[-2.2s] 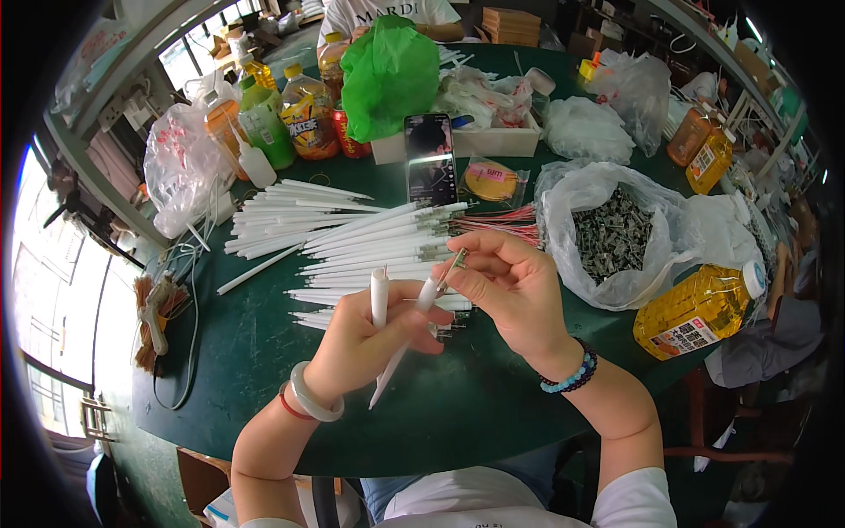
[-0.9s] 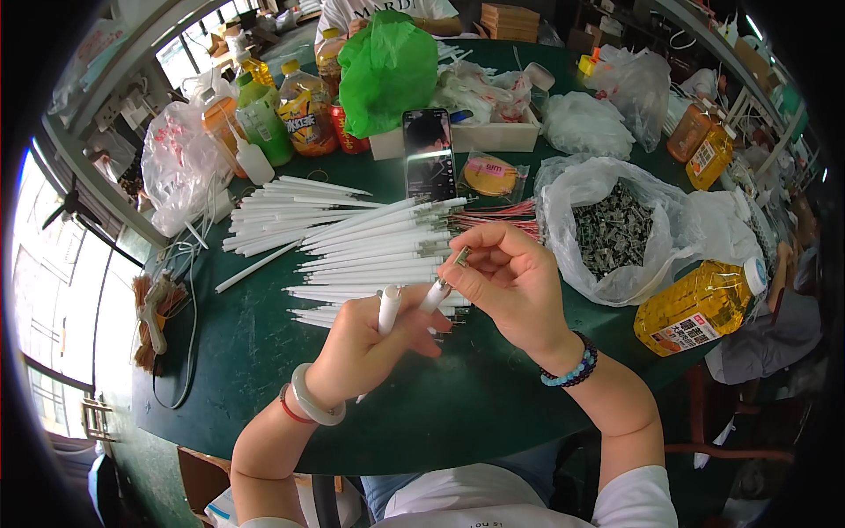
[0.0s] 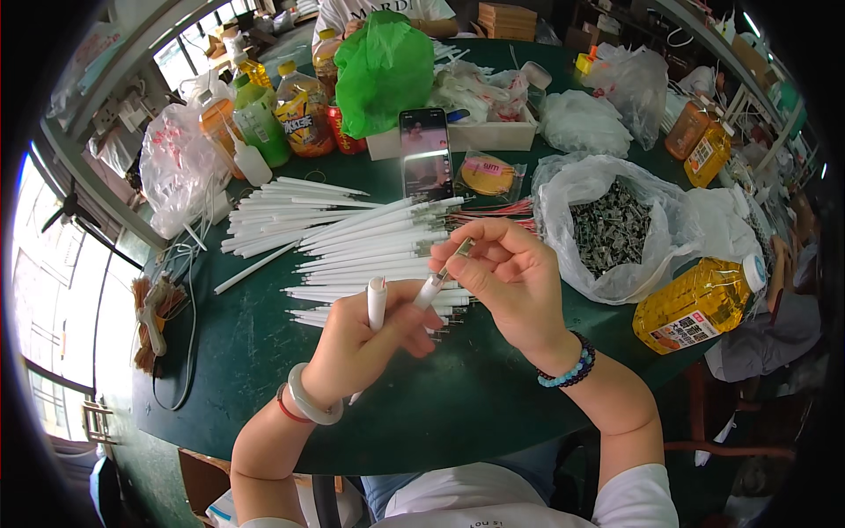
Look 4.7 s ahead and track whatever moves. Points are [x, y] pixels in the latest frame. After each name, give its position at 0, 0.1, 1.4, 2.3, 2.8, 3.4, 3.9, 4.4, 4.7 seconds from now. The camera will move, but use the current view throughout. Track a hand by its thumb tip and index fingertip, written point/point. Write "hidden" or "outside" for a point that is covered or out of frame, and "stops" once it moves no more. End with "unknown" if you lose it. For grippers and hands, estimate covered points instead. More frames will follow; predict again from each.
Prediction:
white tapered plastic tube: [417, 305] [419, 303] [423, 310] [420, 312] [413, 304] [419, 308] [417, 306] [406, 347] [408, 357]
small green circuit board: [463, 248] [470, 244] [457, 257] [457, 259] [474, 245] [460, 254] [441, 266] [431, 261] [421, 260]
left hand: [415, 310]/[432, 298] [416, 309]/[432, 297] [417, 316]/[434, 299] [419, 321]/[434, 297] [414, 313]/[427, 290] [419, 318]/[431, 295] [409, 311]/[432, 292] [420, 316]/[432, 300] [419, 329]/[398, 242]
right hand: [453, 262]/[453, 235] [460, 259]/[459, 232] [451, 276]/[448, 251] [447, 280]/[444, 249] [466, 264]/[468, 233] [451, 274]/[451, 244] [442, 295]/[440, 247] [424, 309]/[434, 242] [434, 290]/[440, 251]

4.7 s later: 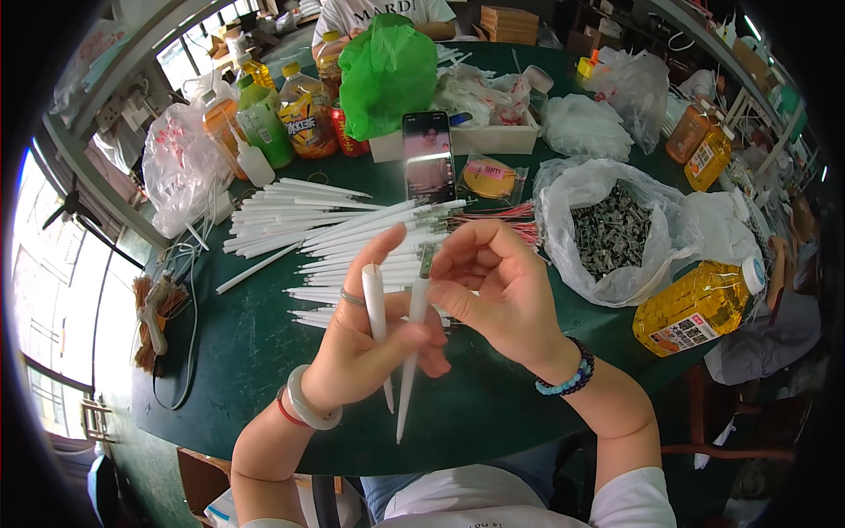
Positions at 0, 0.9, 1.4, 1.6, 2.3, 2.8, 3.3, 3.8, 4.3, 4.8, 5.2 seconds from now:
white tapered plastic tube: [379, 330] [385, 334] [313, 322] [324, 320] [378, 311] [396, 289] [419, 306] [423, 314] [425, 301] stops
small green circuit board: [426, 261] [431, 292] hidden hidden hidden hidden hidden hidden hidden hidden hidden
small green circuit board: hidden hidden hidden [582, 230] [436, 269] [465, 250] [462, 252] [461, 253] [464, 260] [467, 246] [463, 251]
left hand: [423, 329]/[403, 243] [430, 350]/[435, 272] [383, 301]/[396, 280] [381, 295]/[396, 272] [421, 304]/[425, 302] [407, 291]/[416, 293] [412, 299]/[432, 306] [416, 302]/[437, 313] [411, 300]/[432, 299] [413, 301]/[436, 305] [414, 307]/[434, 302]
right hand: [439, 290]/[445, 252] [444, 300]/[438, 293] [592, 229]/[602, 225] [585, 233]/[590, 224] [436, 285]/[423, 254] [450, 270]/[449, 236] [455, 274]/[446, 244] [453, 273]/[447, 247] [456, 275]/[452, 243] [455, 267]/[448, 236] [449, 271]/[449, 241]

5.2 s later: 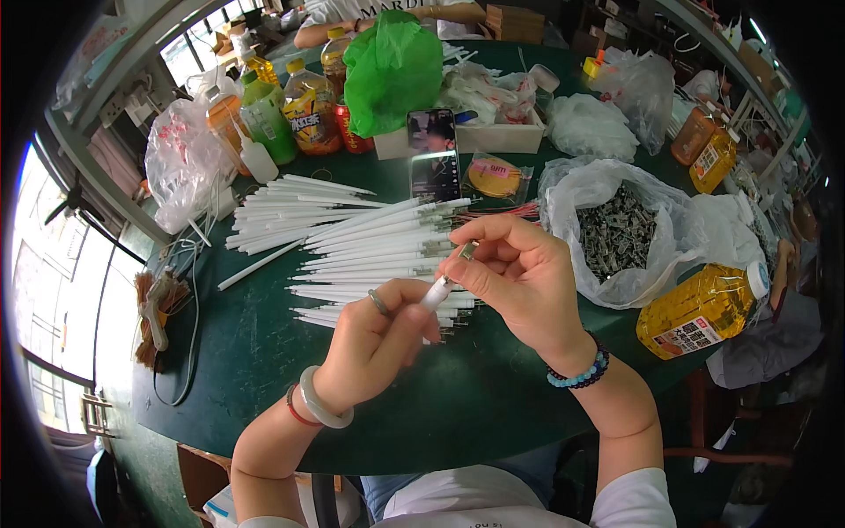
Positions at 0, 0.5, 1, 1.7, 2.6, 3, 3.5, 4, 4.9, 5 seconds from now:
white tapered plastic tube: [428, 304] [427, 302] [429, 305] [426, 307] [428, 302] [423, 306] [429, 306] [440, 300] [488, 232] [488, 231]
small green circuit board: [467, 251] [469, 257] [470, 254] [464, 260] [467, 258] [534, 217] hidden hidden hidden hidden
left hand: [417, 307]/[437, 302] [415, 306]/[431, 296] [417, 305]/[439, 303] [416, 309]/[432, 298] [414, 306]/[431, 296] [419, 311]/[437, 283] [425, 319]/[440, 290] [422, 301]/[450, 297] [371, 304]/[372, 295] [370, 304]/[371, 297]
right hand: [453, 271]/[453, 240] [454, 274]/[454, 246] [456, 276]/[457, 245] [451, 279]/[449, 250] [455, 273]/[456, 241] [520, 226]/[509, 208] [463, 269]/[461, 267] [516, 207]/[509, 215] [605, 158]/[592, 163] [608, 157]/[594, 162]

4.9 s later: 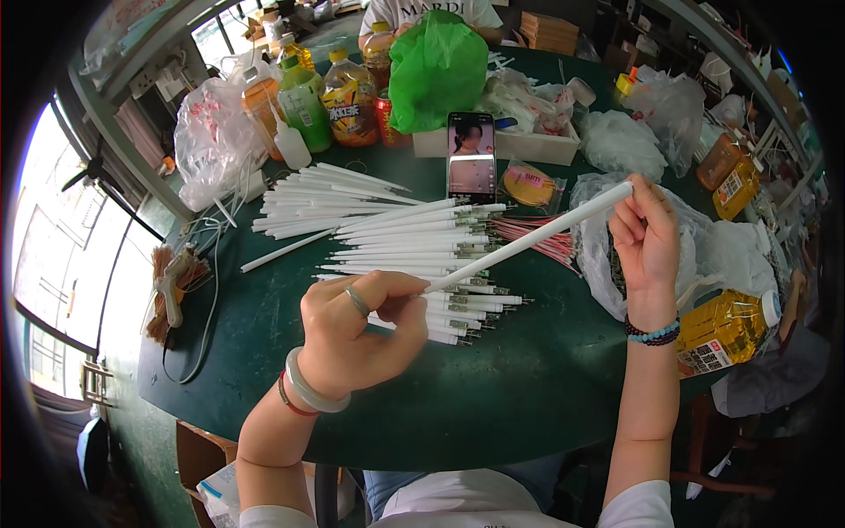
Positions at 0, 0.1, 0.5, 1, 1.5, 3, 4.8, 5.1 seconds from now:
white tapered plastic tube: [531, 239] [531, 238] [532, 239] [464, 314] [460, 321] [457, 313] [440, 345] [440, 347]
small green circuit board: hidden hidden hidden hidden [525, 279] [500, 269] [460, 302] [458, 301]
left hand: [411, 299]/[414, 290] [410, 299]/[412, 293] [405, 297]/[407, 295] [470, 331]/[476, 278] [464, 322]/[476, 284] [459, 319]/[469, 281] [442, 330]/[465, 266] [443, 327]/[464, 267]
right hand: [642, 178]/[630, 181] [644, 178]/[631, 181] [649, 180]/[636, 180] [507, 267]/[504, 272] [494, 281]/[486, 290] [493, 285]/[500, 253] [470, 314]/[470, 314] [471, 311]/[467, 311]

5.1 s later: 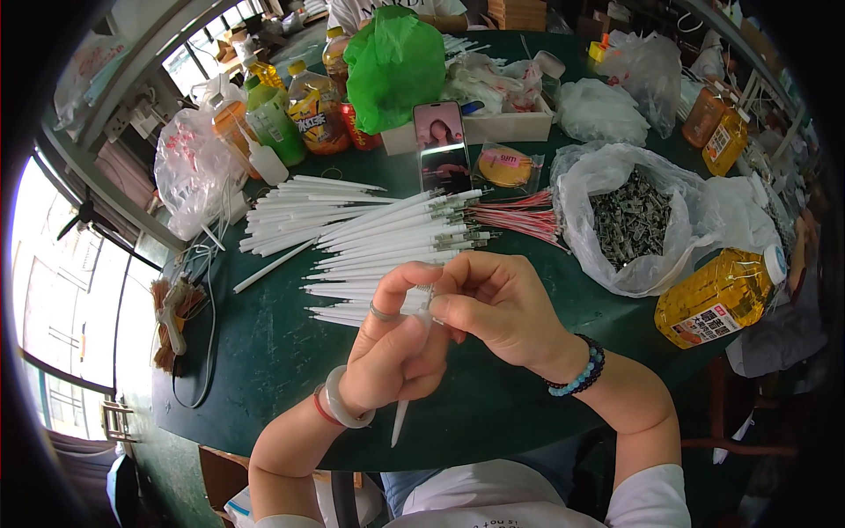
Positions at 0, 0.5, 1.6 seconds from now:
left hand: [414, 325]/[428, 261] [393, 313]/[418, 270] [427, 305]/[424, 259]
right hand: [438, 306]/[436, 306] [425, 312]/[424, 306] outside

